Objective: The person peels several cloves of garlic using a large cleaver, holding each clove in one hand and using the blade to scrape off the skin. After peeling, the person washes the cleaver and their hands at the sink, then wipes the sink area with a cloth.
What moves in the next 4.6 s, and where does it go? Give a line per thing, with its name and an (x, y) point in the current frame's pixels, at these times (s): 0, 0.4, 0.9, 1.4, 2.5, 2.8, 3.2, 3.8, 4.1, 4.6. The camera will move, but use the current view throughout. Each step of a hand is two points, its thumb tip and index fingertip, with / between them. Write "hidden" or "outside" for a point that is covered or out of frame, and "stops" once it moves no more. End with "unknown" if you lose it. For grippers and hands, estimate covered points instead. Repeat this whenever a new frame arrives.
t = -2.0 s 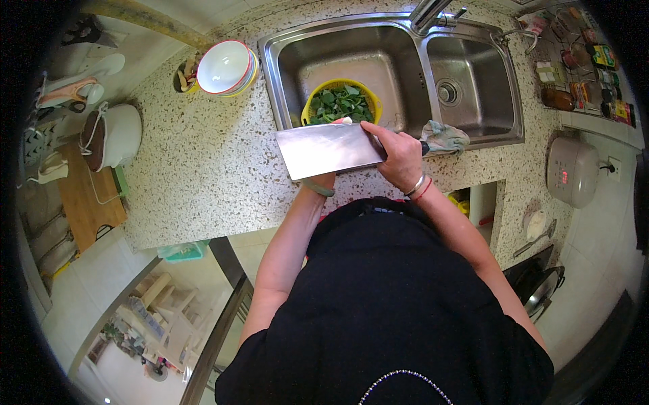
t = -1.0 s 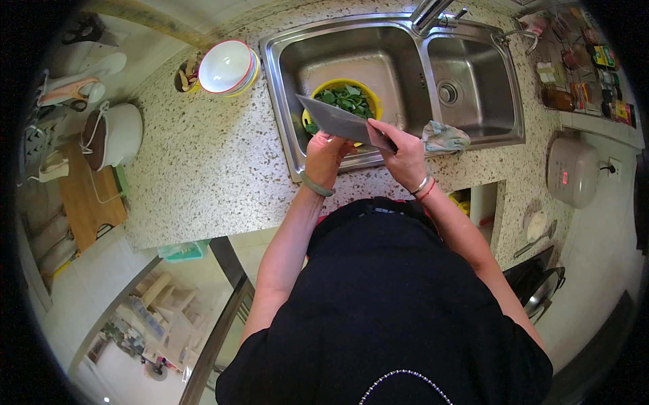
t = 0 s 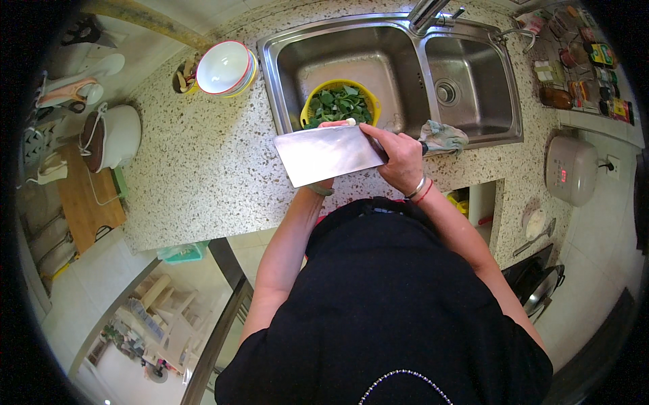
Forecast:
steel cleaver with black handle: (337, 154) (345, 146) (358, 134) (365, 104) (217, 78) (203, 83) (201, 72) (206, 67) (207, 84) (322, 111)
garlic clove: (351, 122) (347, 123) (342, 131) (337, 138) (204, 114) (176, 111) (187, 89) hidden hidden hidden
left hand: (316, 134)/(340, 121) (318, 136)/(332, 124) (331, 127)/(338, 120) (333, 124)/(346, 115) (191, 122)/(193, 108) (174, 114)/(173, 104) (185, 91)/(179, 82) (186, 93)/(181, 84) (168, 125)/(182, 113) (263, 131)/(270, 114)
right hand: (376, 148)/(365, 125) (381, 142)/(370, 125) (388, 135)/(384, 123) (375, 135)/(372, 129) (202, 130)/(200, 101) (180, 128)/(184, 96) (182, 115)/(184, 102) (189, 111)/(191, 100) (191, 133)/(190, 119) (295, 152)/(293, 147)

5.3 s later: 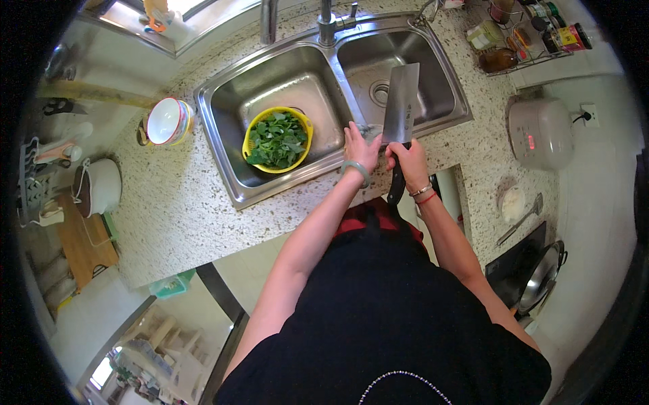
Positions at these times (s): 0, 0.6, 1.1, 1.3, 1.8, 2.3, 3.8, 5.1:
steel cleaver with black handle: (401, 109) (407, 83) (405, 83) (408, 86) (397, 75) (383, 75) (380, 81) (390, 105)
blue-grey dishcloth: (373, 136) (376, 127) (372, 118) (371, 120) (348, 81) (341, 61) (356, 113) (357, 153)
left hand: (380, 135)/(347, 121) (361, 114)/(331, 108) (368, 116)/(343, 96) (380, 134)/(375, 113) (351, 91)/(338, 83) (340, 69)/(333, 61) (350, 87)/(377, 87) (350, 144)/(349, 127)
right hand: (391, 144)/(389, 152) (400, 114)/(399, 122) (398, 115)/(398, 121) (399, 115)/(399, 122) (394, 105)/(394, 110) (383, 103)/(383, 108) (386, 113)/(385, 125) (386, 135)/(380, 141)

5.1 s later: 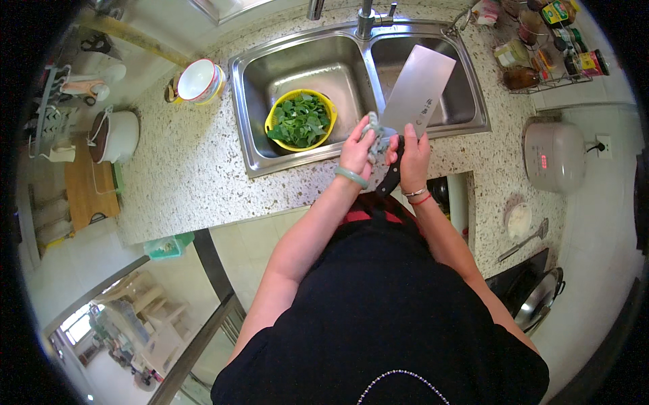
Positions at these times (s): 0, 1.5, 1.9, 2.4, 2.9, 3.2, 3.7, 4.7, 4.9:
steel cleaver with black handle: (416, 97) (216, 134) (218, 134) (237, 121) (76, 116) hidden hidden hidden hidden
blue-grey dishcloth: (378, 138) (212, 168) (225, 150) (242, 159) (238, 175) stops
left hand: (372, 129)/(374, 115) (211, 137)/(229, 124) (211, 136)/(225, 127) (250, 165)/(238, 144) (77, 150)/(43, 139) unknown
right hand: (409, 124)/(401, 130) (247, 159)/(228, 151) (239, 147)/(232, 138) (249, 119)/(259, 115) (76, 96)/(91, 81) unknown

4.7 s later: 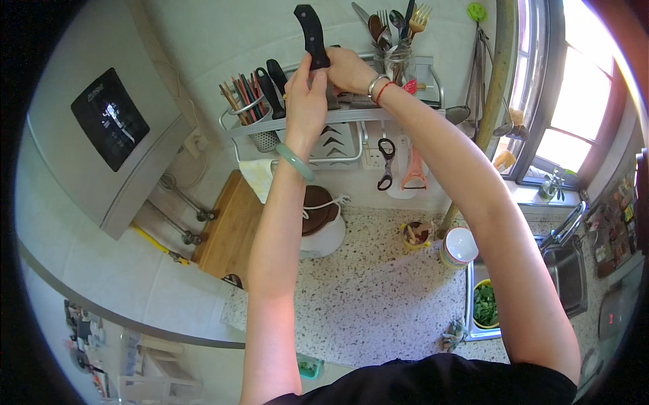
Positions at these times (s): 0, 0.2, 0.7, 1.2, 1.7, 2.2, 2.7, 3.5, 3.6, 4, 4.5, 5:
steel cleaver with black handle: (316, 56) (319, 74) (318, 85) hidden hidden hidden hidden hidden hidden hidden hidden hidden
blue-grey dishcloth: (452, 335) (452, 335) (452, 335) (452, 335) (452, 335) (472, 333) (544, 324) (574, 298) (574, 298) (565, 293) (556, 293) (556, 286)
left hand: (321, 72)/(309, 57) (321, 88)/(308, 74) (321, 105)/(312, 92) (345, 130)/(335, 106) (457, 309)/(455, 290) (468, 338)/(465, 319) (534, 324)/(525, 323) (576, 302)/(571, 305) (575, 303)/(570, 305) (563, 301)/(556, 301) (556, 300)/(548, 296) (549, 277)/(549, 285)
right hand: (317, 72)/(322, 70) (320, 89)/(326, 87) (328, 102)/(334, 96) (341, 76)/(346, 77) (475, 295)/(473, 288) (473, 340)/(477, 329) (548, 318)/(548, 315) (577, 288)/(571, 280) (575, 285)/(569, 279) (568, 273)/(562, 280) (559, 279)/(553, 283) (563, 287)/(560, 287)

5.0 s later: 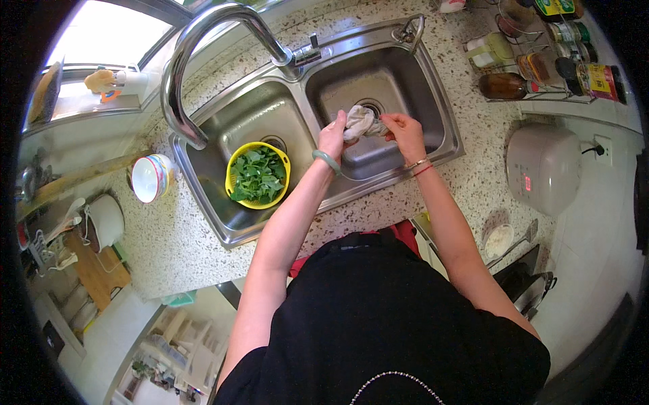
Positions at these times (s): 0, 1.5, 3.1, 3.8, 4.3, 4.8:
blue-grey dishcloth: (362, 123) (395, 105) (325, 62) (299, 89) (323, 143) (332, 162)
left hand: (341, 111)/(354, 117) (343, 99)/(326, 88) (308, 91)/(306, 84) (301, 109)/(291, 101) (329, 170)/(317, 155) (335, 178)/(321, 162)
right hand: (383, 119)/(379, 118) (411, 89)/(408, 93) (306, 86)/(303, 71) (300, 115)/(294, 105) (325, 173)/(319, 166) (342, 190)/(331, 180)

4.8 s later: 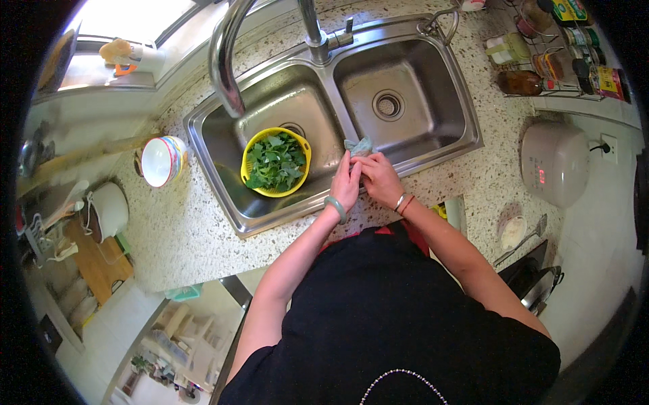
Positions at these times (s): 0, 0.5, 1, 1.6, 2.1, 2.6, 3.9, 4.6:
blue-grey dishcloth: (358, 148) (375, 164) (375, 164) (375, 164) (375, 164) (375, 164) (375, 164) (357, 154)
left hand: (359, 166)/(344, 150) (378, 154)/(377, 136) (382, 149)/(385, 139) (377, 143)/(379, 135) (367, 124)/(367, 118) (371, 149)/(369, 134) (366, 121)/(372, 123) (344, 178)/(335, 170)
right hand: (366, 177)/(356, 167) (366, 120)/(367, 119) (358, 120)/(359, 118) (354, 92)/(357, 90) (374, 115)/(371, 118) (365, 104)/(365, 102) (374, 120)/(373, 122) (363, 177)/(356, 166)

